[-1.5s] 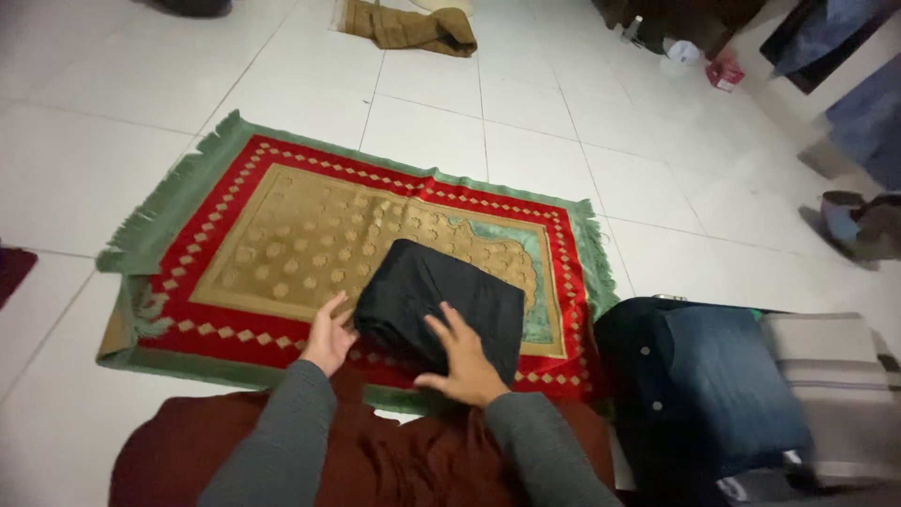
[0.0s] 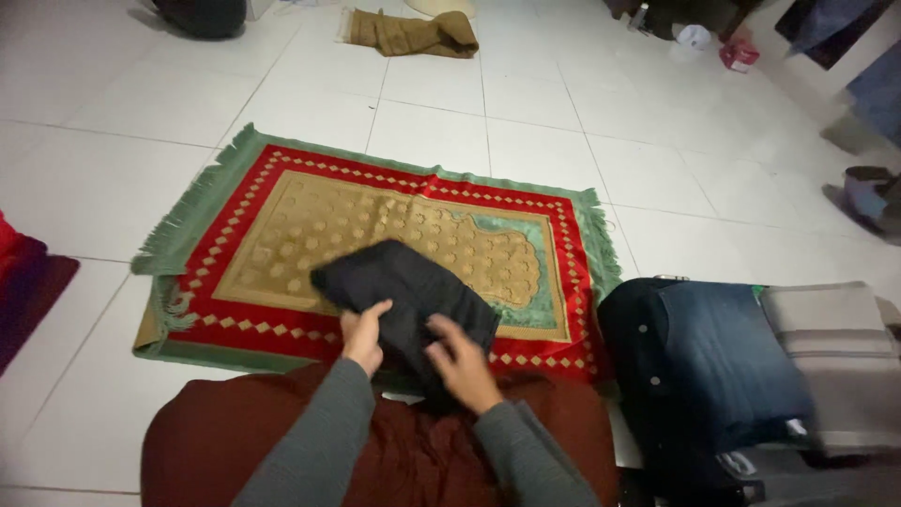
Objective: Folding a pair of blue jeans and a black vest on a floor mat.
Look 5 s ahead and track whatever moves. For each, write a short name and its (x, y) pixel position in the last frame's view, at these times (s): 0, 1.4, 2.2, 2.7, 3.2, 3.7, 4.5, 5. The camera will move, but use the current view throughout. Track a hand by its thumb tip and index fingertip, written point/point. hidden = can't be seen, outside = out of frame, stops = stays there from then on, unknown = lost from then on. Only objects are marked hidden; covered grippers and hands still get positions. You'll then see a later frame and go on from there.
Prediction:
folded black vest: (408, 310) (407, 334) (411, 305) (420, 279) (418, 285) (409, 317) (416, 331) (444, 292)
left hand: (384, 301)/(372, 291) (332, 356)/(383, 333) (358, 324)/(363, 308) (367, 271)/(356, 294) (374, 278)/(358, 294) (376, 289)/(380, 297) (378, 303)/(387, 248) (390, 344)/(416, 289)
right hand: (430, 353)/(433, 320) (479, 367)/(443, 333) (464, 337)/(461, 318) (466, 278)/(472, 287) (412, 272)/(431, 246) (414, 311)/(435, 294) (440, 345)/(450, 333) (460, 323)/(456, 298)

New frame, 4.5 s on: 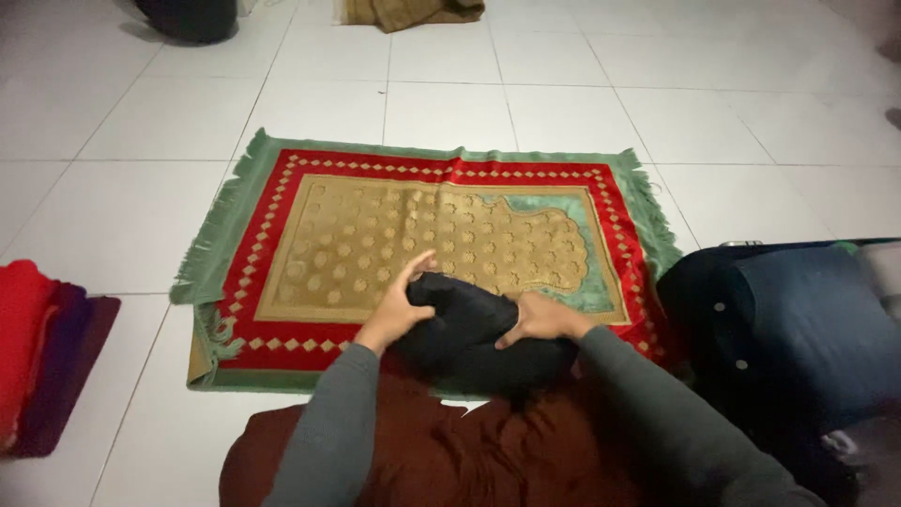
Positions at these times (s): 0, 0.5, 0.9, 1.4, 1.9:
folded black vest: (476, 338) (495, 289) (498, 296) (503, 289) (701, 243)
left hand: (432, 314)/(433, 254) (447, 351)/(467, 291) (449, 349)/(456, 308) (418, 329)/(404, 296) (400, 317)/(402, 297)
right hand: (504, 351)/(510, 333) (516, 319)/(508, 294) (514, 322)/(508, 296) (516, 321)/(526, 283) (700, 300)/(706, 275)

